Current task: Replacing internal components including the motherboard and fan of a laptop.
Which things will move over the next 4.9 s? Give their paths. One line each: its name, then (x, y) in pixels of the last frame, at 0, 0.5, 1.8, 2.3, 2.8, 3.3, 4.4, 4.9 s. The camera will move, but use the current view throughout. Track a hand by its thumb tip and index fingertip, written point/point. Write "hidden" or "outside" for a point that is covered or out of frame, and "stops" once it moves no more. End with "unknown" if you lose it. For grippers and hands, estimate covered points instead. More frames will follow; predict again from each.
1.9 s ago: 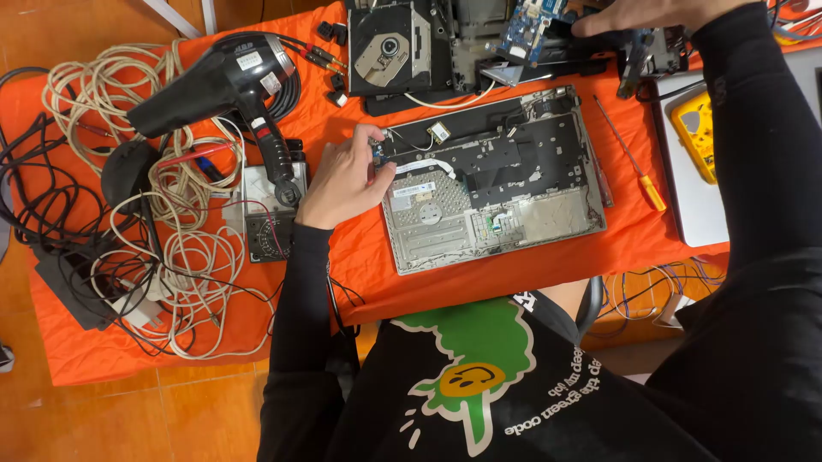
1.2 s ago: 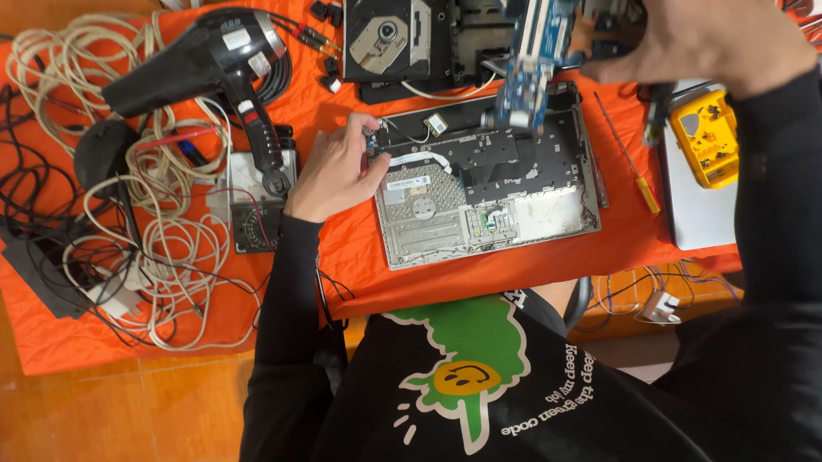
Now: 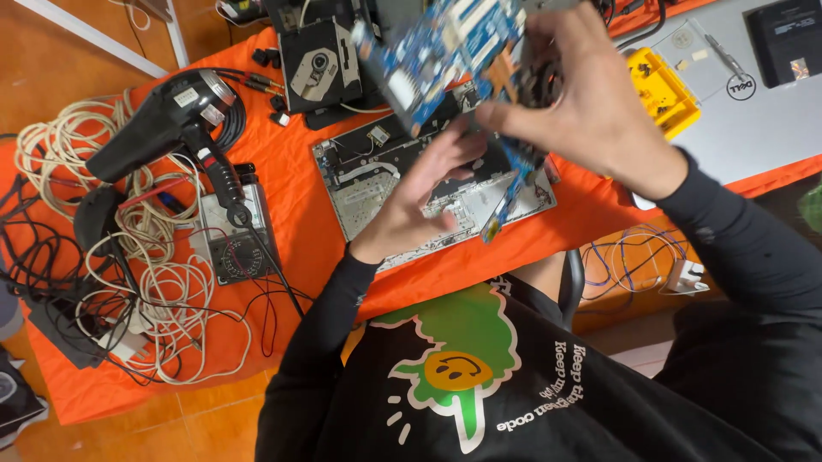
blue laptop motherboard with cooling fan: (482, 58) (432, 131) (515, 145) (479, 187) (462, 236) (492, 191) (484, 170) (482, 168)
left hand: (456, 224)/(458, 118) (416, 172)/(428, 179) (461, 190)/(464, 155) (417, 166)/(437, 153) (431, 185)/(462, 181) (403, 173)/(420, 151) (459, 116)/(459, 112) (459, 119)/(459, 116)
right hand: (490, 115)/(532, 38) (462, 190)/(493, 88) (508, 212)/(505, 178) (529, 231)/(521, 199) (519, 233)/(499, 215) (541, 209)/(528, 206) (525, 173)/(517, 184) (520, 167)/(503, 172)

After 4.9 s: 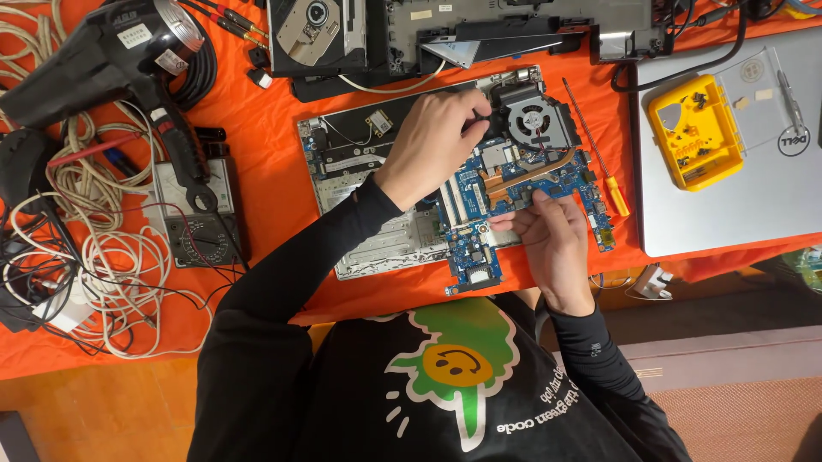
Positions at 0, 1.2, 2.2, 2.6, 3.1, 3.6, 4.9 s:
blue laptop motherboard with cooling fan: (498, 184) (490, 173) (491, 173) (493, 180) (489, 169) (493, 167) (486, 166)
left hand: (484, 119)/(483, 114) (464, 135)/(473, 112) (466, 121)/(485, 117) (476, 118)/(484, 112) (479, 134)/(489, 100) (493, 138)/(487, 112) (382, 188)/(373, 141)
right hand: (542, 193)/(521, 193) (533, 181)/(512, 181) (541, 187)/(521, 191) (542, 192)/(522, 186) (529, 179)/(510, 176) (531, 179)/(518, 185) (529, 185)/(518, 190)

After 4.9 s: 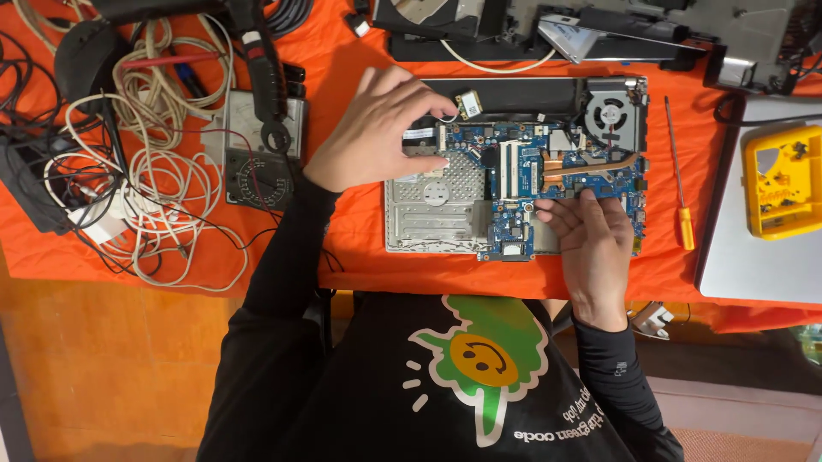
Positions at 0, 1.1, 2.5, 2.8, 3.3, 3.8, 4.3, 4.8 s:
left hand: (441, 165)/(446, 113) (475, 164)/(448, 149) (455, 152)/(469, 146) (471, 159)/(466, 142) (466, 149)/(465, 141) (465, 145)/(469, 142) (472, 151)/(474, 142) (471, 151)/(474, 142)
right hand: (592, 193)/(579, 195) (591, 192)/(579, 194) (588, 191)/(578, 196) (588, 191)/(576, 193) (587, 192)/(577, 195) (588, 192)/(579, 203) (595, 192)/(584, 205) (603, 220)/(582, 204)

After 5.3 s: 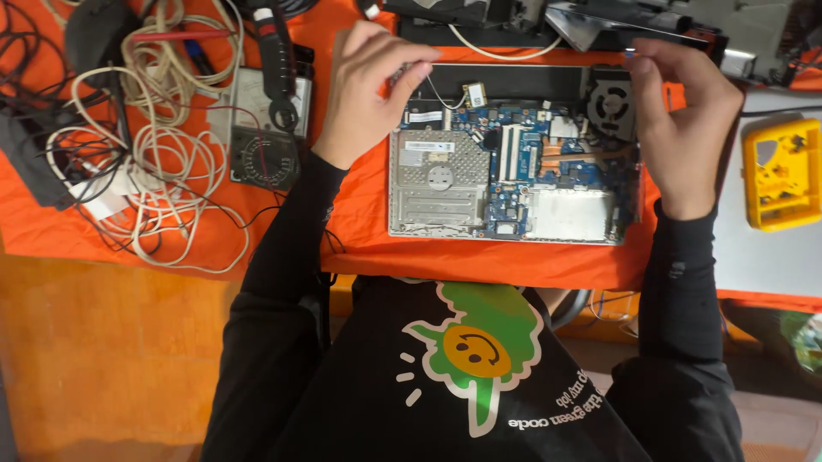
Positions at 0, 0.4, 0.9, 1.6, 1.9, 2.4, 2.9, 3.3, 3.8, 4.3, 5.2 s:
left hand: (432, 73)/(434, 61) (419, 109)/(422, 97) (451, 136)/(469, 136) (461, 145)/(473, 134) (463, 150)/(475, 127) (556, 149)/(558, 90) (568, 148)/(566, 95) (571, 145)/(574, 88) (570, 129)/(579, 96) (562, 125)/(568, 106) (566, 139)/(573, 106)
right hand: (652, 69)/(639, 53) (633, 78)/(620, 64) (655, 75)/(643, 57) (613, 95)/(618, 69) (604, 107)/(621, 71) (589, 137)/(624, 54) (596, 131)/(625, 63) (590, 133)/(620, 62) (590, 132)/(616, 65) (588, 133)/(616, 67) (579, 135)/(611, 62)

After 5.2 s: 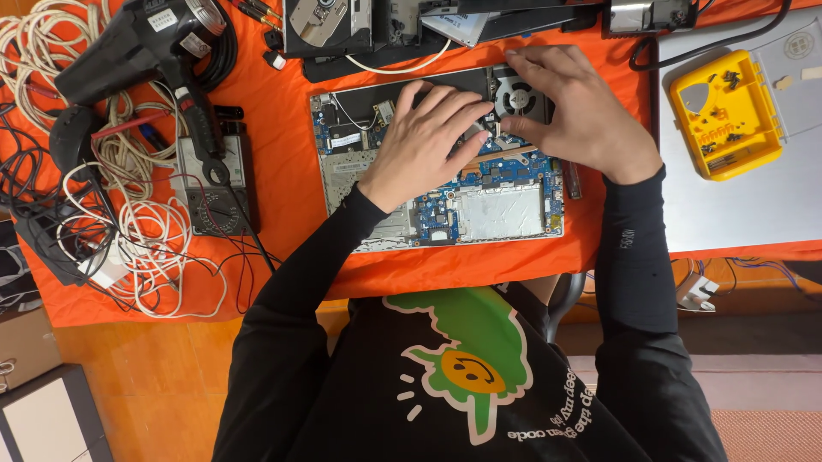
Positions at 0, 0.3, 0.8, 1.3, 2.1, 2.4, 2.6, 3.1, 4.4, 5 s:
left hand: (485, 136)/(485, 104) (472, 131)/(472, 100) (456, 127)/(458, 105) (457, 209)/(441, 106) (449, 204)/(443, 117) (449, 207)/(443, 116) (451, 210)/(444, 117) (436, 211)/(434, 115) (434, 219)/(441, 123) (437, 215)/(442, 130)
right hand: (504, 128)/(512, 55) (510, 121)/(511, 56) (508, 104)/(506, 71) (474, 127)/(476, 116) (472, 130)/(478, 121) (471, 130)/(478, 120) (471, 134)/(476, 122) (470, 133)/(477, 123) (466, 136)/(473, 129) (461, 137)/(469, 131)

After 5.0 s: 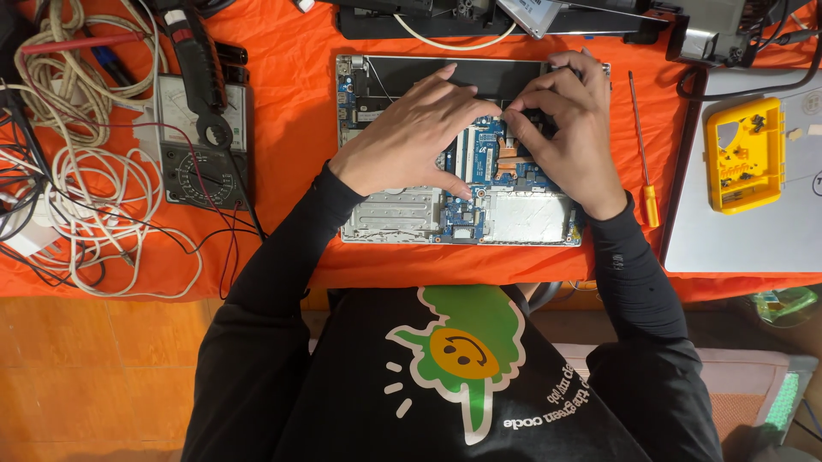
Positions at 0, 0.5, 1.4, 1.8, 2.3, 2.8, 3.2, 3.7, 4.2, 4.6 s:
blue laptop motherboard with cooling fan: (503, 154) (514, 149) (523, 145) stops
left hand: (469, 201)/(493, 108) (483, 199)/(502, 106) (529, 109)/(545, 111) (533, 113)/(538, 110) (538, 116)/(538, 102) (527, 109)/(536, 104) (520, 104)/(536, 95) (515, 112)/(537, 98) (525, 116)/(542, 102) (531, 116)/(539, 104)
right hand: (508, 118)/(518, 113) (580, 74)/(576, 64) (602, 52)/(602, 43) (600, 57)/(599, 50) (607, 80)/(616, 65) (537, 131)/(610, 84) (539, 130)/(604, 86) (540, 126)/(603, 85) (541, 133)/(594, 89) (540, 131)/(595, 89)

